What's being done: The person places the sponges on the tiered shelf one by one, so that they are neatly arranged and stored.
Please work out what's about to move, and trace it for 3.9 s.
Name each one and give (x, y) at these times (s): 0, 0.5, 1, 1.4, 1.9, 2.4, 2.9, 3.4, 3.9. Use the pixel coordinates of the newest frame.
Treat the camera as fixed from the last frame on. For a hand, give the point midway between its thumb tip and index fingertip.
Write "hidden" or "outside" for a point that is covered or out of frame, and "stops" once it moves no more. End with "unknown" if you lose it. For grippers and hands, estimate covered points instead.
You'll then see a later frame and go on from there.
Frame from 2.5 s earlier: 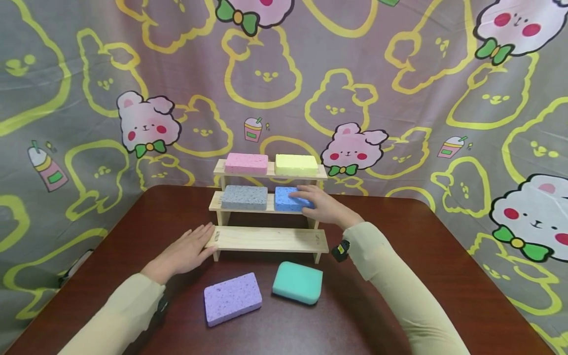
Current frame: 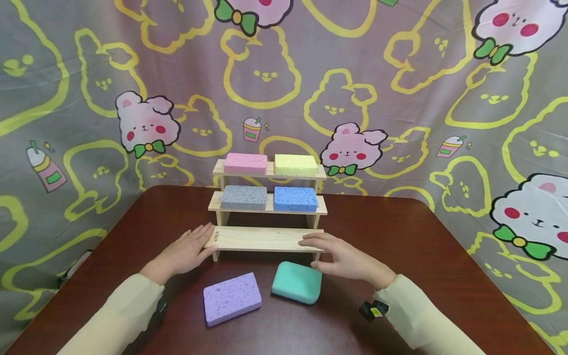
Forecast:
teal sponge: (297, 282) (297, 282) (297, 283) (296, 282) (296, 279) (287, 277) (271, 274) (252, 258) (244, 238)
right hand: (305, 256) (302, 280) (301, 291) (300, 290) (300, 284) (292, 283) (276, 280) (258, 264) (247, 243)

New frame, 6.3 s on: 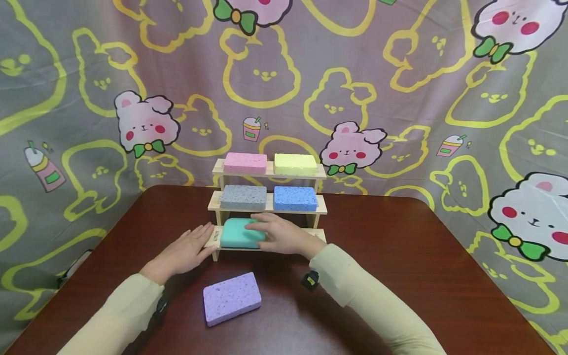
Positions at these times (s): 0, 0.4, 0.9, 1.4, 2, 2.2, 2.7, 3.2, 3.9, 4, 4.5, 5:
purple sponge: (232, 299) (232, 299) (232, 299) (232, 299) (232, 299) (232, 299) (233, 299) (233, 298) (245, 288) (248, 284) (262, 258) (277, 239)
right hand: (250, 236) (256, 239) (256, 256) (251, 272) (242, 297) (241, 300) (241, 302) (242, 301) (255, 291) (257, 287) (273, 263) (287, 245)

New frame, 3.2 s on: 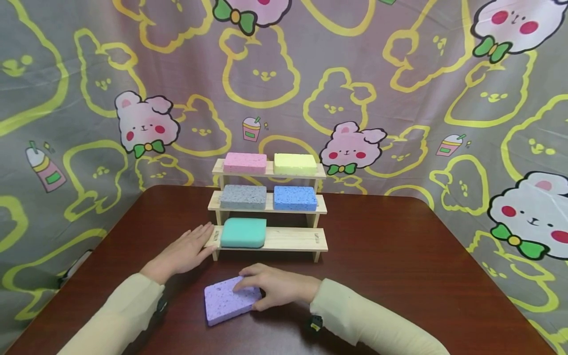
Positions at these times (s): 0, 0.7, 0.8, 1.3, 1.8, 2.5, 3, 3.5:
purple sponge: (233, 298) (245, 288) (248, 284) (262, 257) (277, 238) (294, 232) (294, 234) hidden
right hand: (243, 301) (255, 291) (258, 286) (273, 263) (287, 245) (301, 239) (302, 241) unknown

